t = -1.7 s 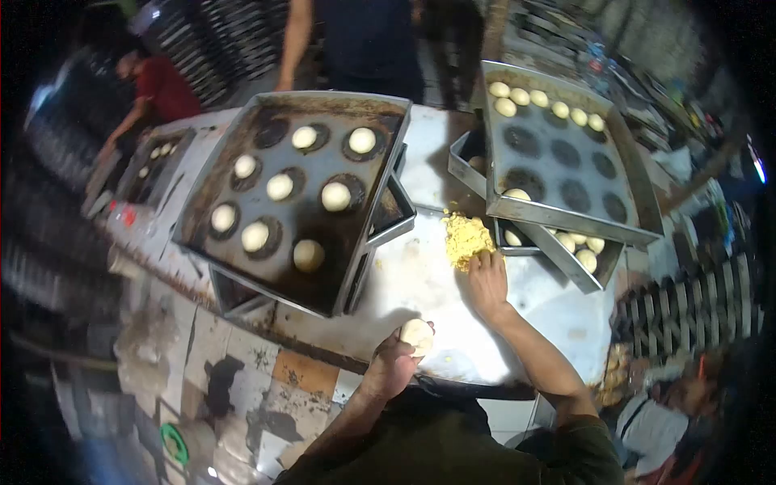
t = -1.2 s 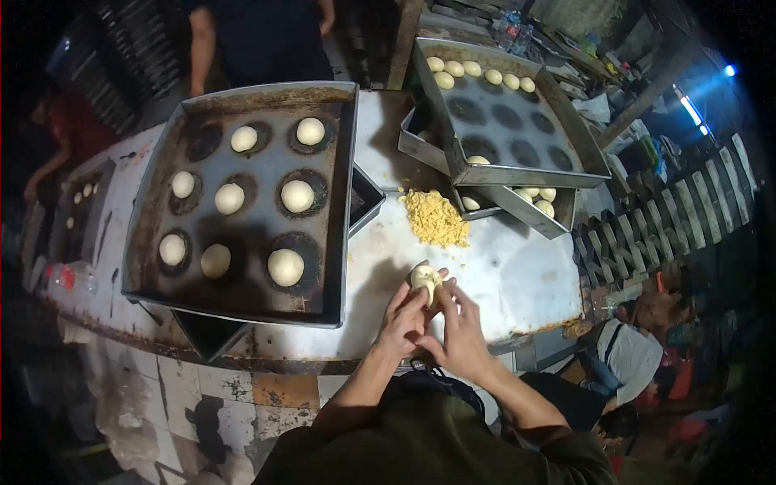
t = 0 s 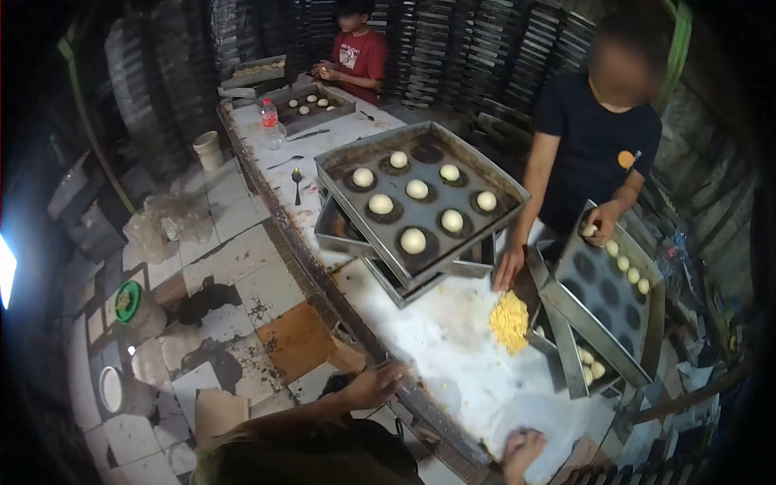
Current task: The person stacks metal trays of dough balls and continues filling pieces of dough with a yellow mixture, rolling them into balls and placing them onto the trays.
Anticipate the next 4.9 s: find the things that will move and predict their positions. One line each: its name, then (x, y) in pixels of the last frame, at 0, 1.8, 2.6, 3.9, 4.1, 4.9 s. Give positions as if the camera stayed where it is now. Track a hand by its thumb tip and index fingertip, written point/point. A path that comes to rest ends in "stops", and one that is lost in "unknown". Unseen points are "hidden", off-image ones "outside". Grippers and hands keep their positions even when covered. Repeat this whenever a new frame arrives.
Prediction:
metal baking tray: (603, 291) (603, 291) (521, 261) (382, 63) (385, 66) (420, 114)
left hand: (399, 379)/(408, 363) (529, 277)/(536, 275) (417, 213)/(447, 190) (209, 65)/(202, 43) (205, 67)/(198, 43) (259, 95)/(258, 73)
right hand: (520, 432)/(522, 432) (667, 355)/(664, 367) (638, 379)/(648, 358) (548, 34)/(561, 14) (556, 42)/(567, 21) (575, 128)/(585, 101)

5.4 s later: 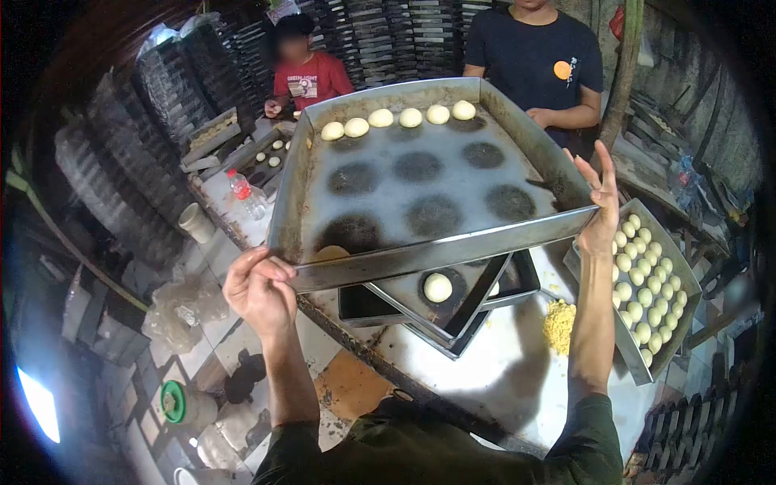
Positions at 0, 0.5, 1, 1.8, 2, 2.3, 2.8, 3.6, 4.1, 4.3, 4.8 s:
metal baking tray: (422, 184) (417, 169) (426, 222) stops
dough ball: (331, 255) (331, 255) (331, 255) (325, 243) (441, 319) (465, 434) (500, 432) (522, 360) (481, 367) (474, 386) (437, 389)
lump of yellow filling: hidden hidden hidden hidden hidden hidden hidden (567, 400) (536, 457) (517, 459) (437, 395)
left hand: (259, 254)/(257, 237) (260, 166)/(262, 126) (278, 315)/(267, 294) (297, 306)/(308, 269) (319, 356)/(369, 353) (471, 439)/(482, 434) (498, 439)/(510, 426) (520, 360)/(511, 322) (483, 368)/(474, 328) (464, 381)/(464, 332) (416, 385)/(453, 371)
right hand: (598, 186)/(596, 137) (566, 118)/(555, 101) (600, 246)/(598, 225) (348, 258)/(360, 237) (439, 333)/(462, 324) (463, 478)/(463, 467) (577, 360)/(584, 355) (570, 403)/(572, 394) (537, 462)/(542, 450) (521, 460)/(527, 449) (439, 405)/(450, 398)

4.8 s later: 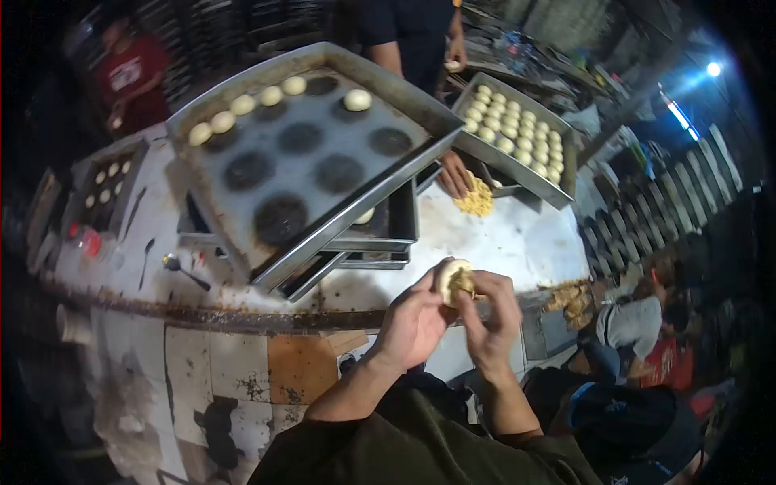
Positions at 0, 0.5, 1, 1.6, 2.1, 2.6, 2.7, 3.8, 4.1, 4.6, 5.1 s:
dough ball: (453, 281) (490, 277) hidden hidden (479, 162) (272, 210) stops
dough ball: (293, 85) (293, 85) (293, 85) (293, 85) (293, 85) (293, 85) (293, 85) (308, 92) (451, 257) (514, 314) (429, 302)
left hand: (437, 289)/(454, 256) (505, 269)/(499, 250) (536, 247)/(544, 234) (468, 287)/(484, 262) (411, 314)/(425, 297) (434, 301)/(435, 282) (452, 304)/(451, 288) (371, 327)/(393, 297) (448, 278)/(455, 261) (514, 320)/(514, 299) (430, 309)/(435, 297)
right hand: (470, 291)/(479, 276) (536, 281)/(533, 265) (562, 244)/(556, 241) (523, 221)/(520, 227) (471, 176)/(458, 156) (321, 89)/(308, 87) (354, 82)/(342, 80) (309, 94)/(316, 74) (493, 287)/(479, 279) (487, 257)/(477, 251) (426, 225)/(426, 211)

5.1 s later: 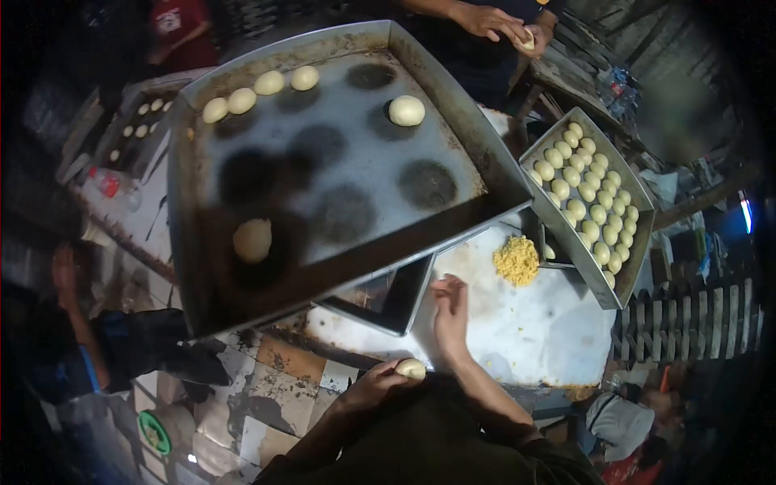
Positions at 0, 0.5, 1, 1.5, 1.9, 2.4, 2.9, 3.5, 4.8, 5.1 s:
dough ball: (411, 370) (424, 365) (431, 389) (436, 379) (418, 362) (413, 401) (560, 326) hidden (329, 213) (329, 213)
left hand: (407, 381)/(419, 369) (421, 367)/(434, 350) (456, 407)/(460, 386) (464, 424)/(466, 399) (410, 416)/(420, 395) (414, 415)/(419, 395) (571, 346)/(583, 331) (515, 372)/(526, 356) unknown
right hand: (442, 291)/(448, 274) (451, 299)/(472, 276) (509, 265)/(517, 251) (527, 296)/(522, 295) (427, 451)/(449, 426) (419, 436)/(416, 430) (611, 335)/(607, 328) (570, 322)/(570, 324) (260, 118)/(281, 110) (272, 69)/(290, 55)

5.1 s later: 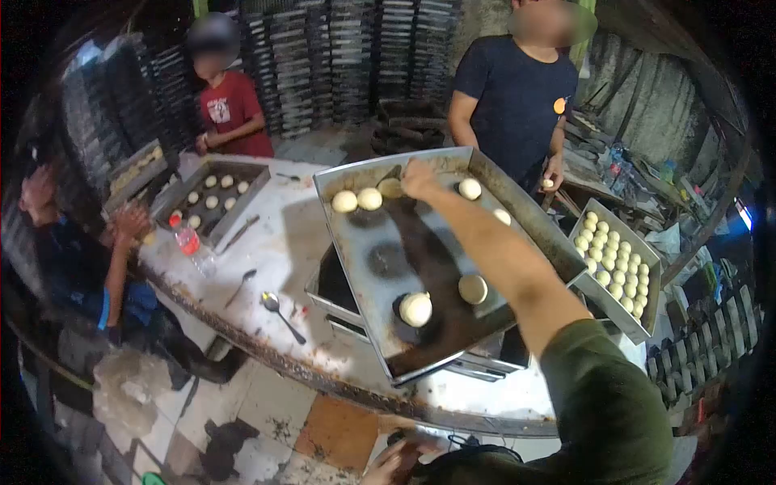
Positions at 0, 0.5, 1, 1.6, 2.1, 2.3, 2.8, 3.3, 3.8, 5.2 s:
dough ball: (390, 188) (489, 205) (596, 431) (551, 397) (569, 383) (589, 396) (630, 418) (637, 384) (629, 376) hidden
left hand: (398, 459)/(432, 449) (411, 448)/(447, 436) (588, 419)/(590, 411) (550, 401)/(551, 386) (564, 389)/(564, 377) (578, 399)/(579, 388) (625, 412)/(622, 398) (627, 390)/(633, 364) (477, 441)/(469, 427) (634, 356)/(627, 331)
right hand: (398, 177)/(408, 167) (489, 213)/(504, 200) (604, 405)/(601, 401) (567, 323)/(565, 315) (602, 352)/(597, 341) (596, 414)/(605, 383) (634, 414)/(634, 407) (667, 347)/(662, 343) (511, 367)/(514, 353) (623, 391)/(624, 388)

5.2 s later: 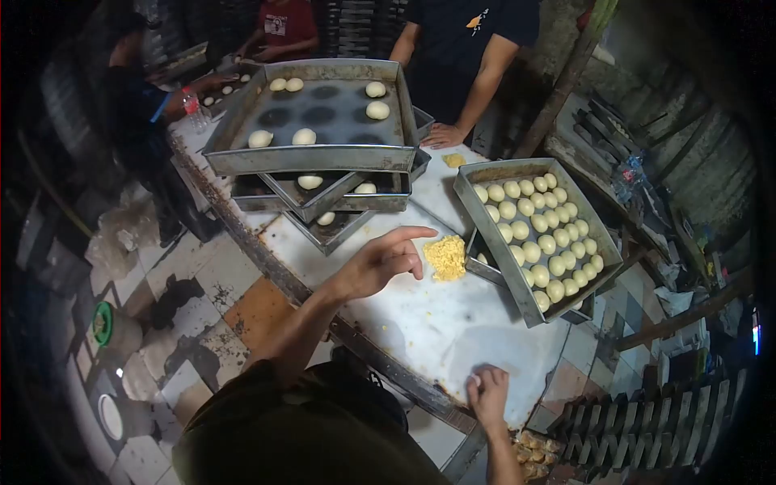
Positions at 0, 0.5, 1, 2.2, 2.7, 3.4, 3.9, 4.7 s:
dough ball: hidden hidden (385, 200) (353, 140) stops
dough ball: hidden hidden hidden (523, 230) (307, 320) (318, 326) (373, 280) (320, 303)
left hand: (414, 256)/(427, 224) (344, 234)/(347, 215) (313, 200)/(336, 191) (381, 360)/(395, 351) (312, 320)/(327, 310) (310, 329)/(327, 319) (363, 277)/(376, 270) (334, 297)/(351, 290)
right hand: (474, 370)/(478, 367) (475, 376)/(480, 367) (363, 193)/(388, 183) (517, 224)/(523, 222) (305, 357)/(300, 343) (430, 253)/(435, 241) (465, 281)/(462, 281) (335, 293)/(340, 283)

